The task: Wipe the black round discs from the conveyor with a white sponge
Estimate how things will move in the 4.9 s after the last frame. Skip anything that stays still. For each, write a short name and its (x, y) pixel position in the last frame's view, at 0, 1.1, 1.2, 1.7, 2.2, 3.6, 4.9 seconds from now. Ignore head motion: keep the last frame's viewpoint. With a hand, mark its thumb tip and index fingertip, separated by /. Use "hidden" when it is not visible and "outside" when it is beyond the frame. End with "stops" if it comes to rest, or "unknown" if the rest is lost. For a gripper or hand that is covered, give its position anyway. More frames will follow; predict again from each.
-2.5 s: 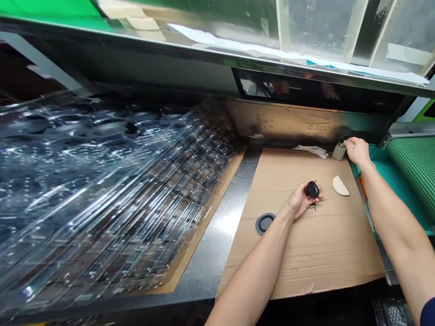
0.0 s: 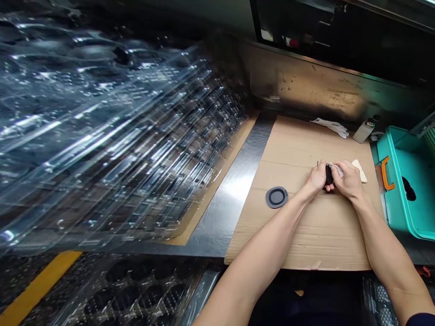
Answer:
small white cloth: (338, 170) (339, 173) (340, 175) (338, 174) (342, 173) (328, 175) (354, 190)
left hand: (325, 159)/(336, 175) (326, 161)/(336, 178) (328, 162)/(336, 181) (328, 162)/(335, 182) (317, 164)/(331, 169) (323, 157)/(332, 164) (347, 183)/(332, 160)
right hand: (334, 168)/(332, 168) (334, 171)/(331, 172) (334, 172)/(331, 172) (334, 172)/(330, 172) (340, 169)/(336, 169) (331, 176)/(323, 175) (354, 169)/(354, 165)

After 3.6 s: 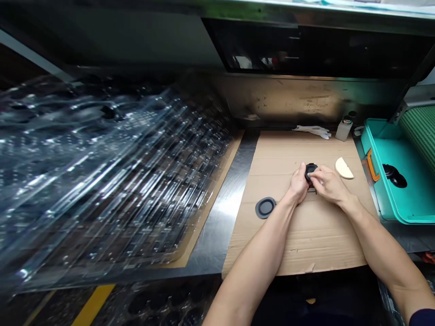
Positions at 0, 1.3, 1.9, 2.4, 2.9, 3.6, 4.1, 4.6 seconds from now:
black round disc: (311, 173) (314, 173) (313, 205) (306, 206) (296, 180) (285, 152) stops
black round disc: hidden hidden hidden hidden outside (363, 149) (301, 169) (310, 173)
white half-round sponge: (344, 168) (343, 160) (343, 159) (341, 160) (341, 163) (344, 162) stops
small white cloth: (312, 176) (341, 185) (341, 185) (341, 185) (341, 185) (341, 185) (332, 179) (327, 168)
left hand: (304, 159)/(315, 164) (325, 179)/(308, 161) (316, 197)/(315, 205) (313, 209)/(307, 188) (315, 148)/(307, 133) (396, 141)/(383, 140) (295, 161)/(310, 160) (297, 162)/(317, 169)
right hand: (314, 176)/(307, 177) (341, 164)/(341, 161) (340, 161)/(341, 157) (339, 162)/(341, 158) (337, 166)/(337, 163) (339, 166)/(338, 162) (332, 179)/(333, 181) (324, 166)/(323, 167)

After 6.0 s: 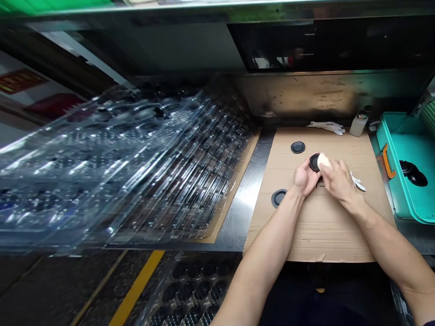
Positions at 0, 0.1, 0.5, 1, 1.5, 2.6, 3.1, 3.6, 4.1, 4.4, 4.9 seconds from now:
black round disc: (315, 162) (316, 163) (320, 165) (331, 168) (306, 181) (274, 207) stops
black round disc: outside outside outside outside outside outside outside (409, 141) (314, 168) (322, 171) (321, 168)
white half-round sponge: (324, 161) (322, 162) (332, 159) (355, 156) stops
small white cloth: (358, 183) (358, 183) (358, 183) (358, 183) (358, 183) (358, 183) (358, 183) (358, 183) (352, 184) (343, 176) (343, 172)
left hand: (309, 157)/(320, 151) (310, 158)/(320, 152) (311, 160)/(321, 157) (344, 176)/(324, 153) (305, 177)/(307, 175) (284, 210)/(280, 188) outside (408, 138)/(402, 128) (315, 161)/(315, 161) (317, 163)/(329, 163) (314, 159)/(331, 164)
right hand: (321, 174)/(316, 167) (320, 176)/(315, 169) (329, 172)/(326, 164) (353, 160)/(354, 157) (351, 155)/(354, 153) (351, 157)/(352, 155) unknown

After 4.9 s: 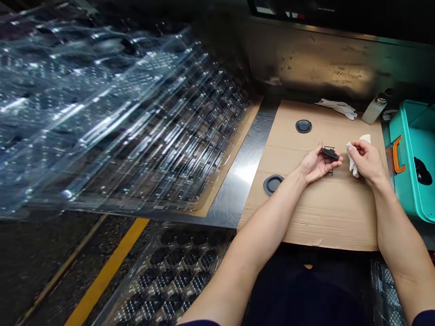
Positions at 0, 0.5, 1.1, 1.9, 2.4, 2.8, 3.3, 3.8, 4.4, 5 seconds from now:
black round disc: (330, 154) (335, 161) (339, 166) (332, 160) (328, 154) (325, 152) (323, 151) (336, 155) (274, 187) (274, 187)
white half-round sponge: (366, 139) (366, 139) (366, 139) (366, 139) (358, 143) (339, 147) (349, 147) (361, 149) stops
small white cloth: (353, 161) (344, 158) (348, 164) (355, 176) (375, 183) (375, 183) (375, 183) (375, 183) (350, 171) (351, 173)
left hand: (322, 143)/(340, 151) (331, 146)/(341, 158) (339, 149)/(344, 163) (327, 146)/(339, 157) (321, 146)/(335, 144) (317, 144)/(327, 142) (320, 142)/(327, 143) (346, 165)/(331, 132) (326, 152)/(325, 152) (308, 137)/(309, 116)
right hand: (346, 147)/(347, 146) (339, 156)/(336, 156) (342, 158)/(338, 160) (348, 159)/(346, 163) (351, 148)/(352, 142) (328, 161)/(324, 154) (344, 157)/(341, 152) (357, 154)/(362, 146) (344, 172)/(347, 173) (340, 173)/(341, 174)

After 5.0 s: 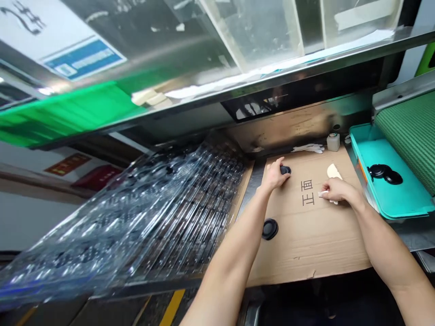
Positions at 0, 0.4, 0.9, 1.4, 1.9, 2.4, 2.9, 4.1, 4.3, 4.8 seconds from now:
black round disc: hidden hidden (377, 175) (323, 177) (296, 182) (300, 181) stops
small white cloth: (325, 194) (328, 197) (326, 194) (323, 192) (321, 190) (312, 177) (301, 185) (334, 129) (334, 128) (296, 185)
left hand: (289, 176)/(284, 160) (288, 176)/(286, 167) (372, 185)/(372, 179) (335, 184)/(327, 175) (291, 174)/(305, 177) (292, 178)/(302, 168) (294, 179)/(302, 168) (295, 175)/(301, 171) stops

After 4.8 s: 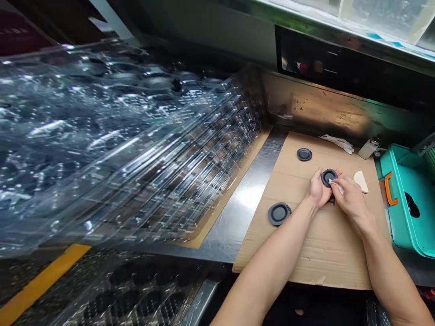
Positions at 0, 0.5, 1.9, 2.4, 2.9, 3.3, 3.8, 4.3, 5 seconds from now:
black round disc: (329, 177) (330, 177) (327, 179) (329, 180) (329, 179) (329, 181) (333, 188) (333, 189) (333, 180)
small white cloth: (335, 184) (336, 182) (332, 187) (360, 178) (346, 182) (345, 183) (342, 185) (345, 185) (352, 206)
left hand: (322, 168)/(334, 168) (321, 168)/(336, 168) (320, 169)/(334, 170) (320, 169)/(335, 170) (319, 171)/(332, 170) (319, 169)/(334, 174) (323, 169)/(342, 182) (323, 168)/(340, 181) (333, 167)/(326, 161)
right hand: (335, 181)/(331, 179) (333, 185)/(329, 182) (336, 184)/(331, 183) (362, 171)/(360, 169) (346, 175)/(344, 174) (347, 174)/(342, 174) (337, 182)/(337, 183) (339, 181)/(336, 182) (350, 182)/(351, 180)

